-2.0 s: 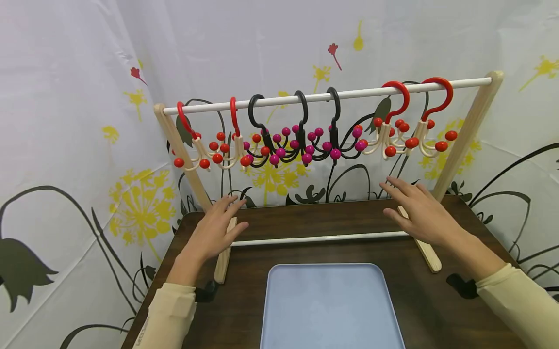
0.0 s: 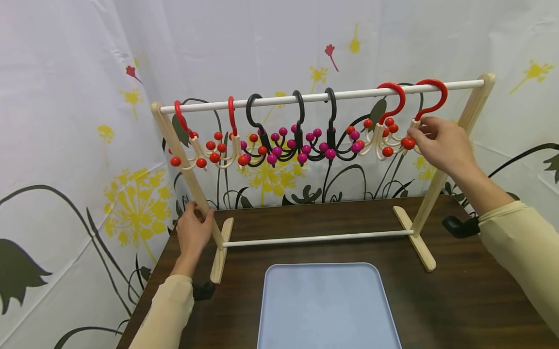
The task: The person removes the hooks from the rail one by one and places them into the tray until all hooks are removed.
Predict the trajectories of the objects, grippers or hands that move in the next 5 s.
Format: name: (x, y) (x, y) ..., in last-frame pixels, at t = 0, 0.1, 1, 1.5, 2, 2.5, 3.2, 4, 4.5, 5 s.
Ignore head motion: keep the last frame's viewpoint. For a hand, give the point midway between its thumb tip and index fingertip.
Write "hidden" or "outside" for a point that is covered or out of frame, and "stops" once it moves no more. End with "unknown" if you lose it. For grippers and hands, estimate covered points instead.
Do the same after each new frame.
red and cream multi-prong hook: (415, 126) (415, 126) (439, 110) (461, 144) (408, 255) (367, 274) stops
right hand: (399, 127) (399, 127) (424, 110) (440, 147) (393, 254) (354, 271) (352, 270) (379, 253) (403, 169) (377, 125)

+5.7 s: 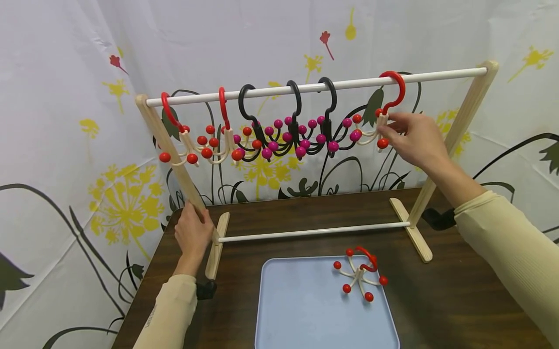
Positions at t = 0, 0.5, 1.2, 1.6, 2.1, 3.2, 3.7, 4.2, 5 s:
red and cream multi-prong hook: (382, 121) (386, 119) (416, 122) (419, 197) (411, 282) (374, 303) stops
right hand: (367, 126) (371, 125) (397, 132) (405, 202) (394, 280) (362, 302) (358, 302) (361, 303) (367, 196)

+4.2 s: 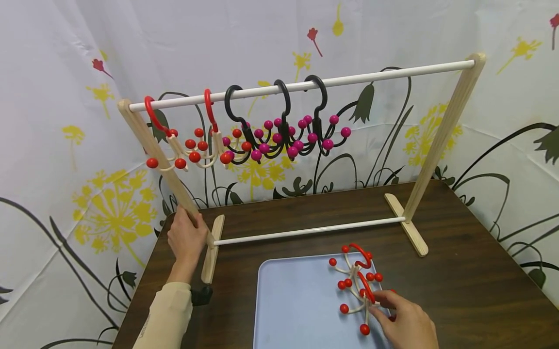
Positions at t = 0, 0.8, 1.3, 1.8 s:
right hand: (358, 301) (359, 194) (325, 118) (312, 124)

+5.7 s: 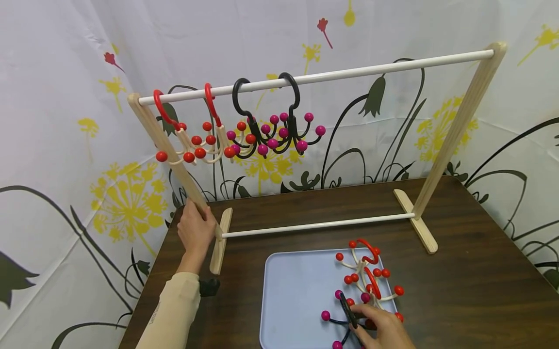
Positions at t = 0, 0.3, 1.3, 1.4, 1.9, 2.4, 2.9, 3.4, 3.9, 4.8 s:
black hook with magenta balls: (292, 122) (292, 122) (292, 122) (292, 122) (292, 122) (292, 122) (292, 122) (293, 123) (295, 122) (321, 116)
right hand: (337, 317) (339, 315) (351, 321) (357, 322) (347, 250) (307, 134) (285, 123) (281, 129) (283, 131) (307, 122)

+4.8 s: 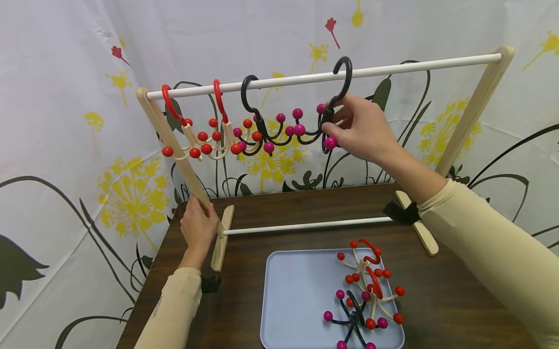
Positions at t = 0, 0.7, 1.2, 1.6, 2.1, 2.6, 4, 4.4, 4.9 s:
black hook with magenta balls: (328, 115) (319, 224) (320, 255) (323, 260) (328, 261) stops
right hand: (314, 121) (304, 230) (305, 260) (310, 265) (315, 265) (321, 259) (293, 156) (265, 123) (248, 127)

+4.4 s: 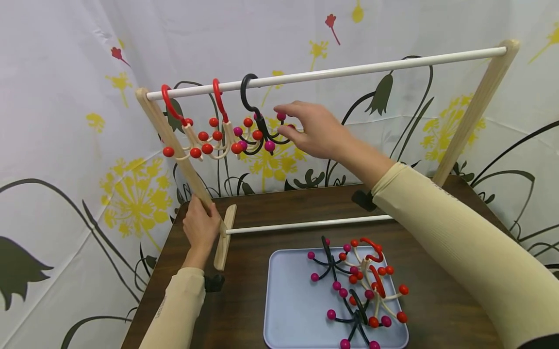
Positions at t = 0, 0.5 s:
right hand: (265, 122) (248, 126)

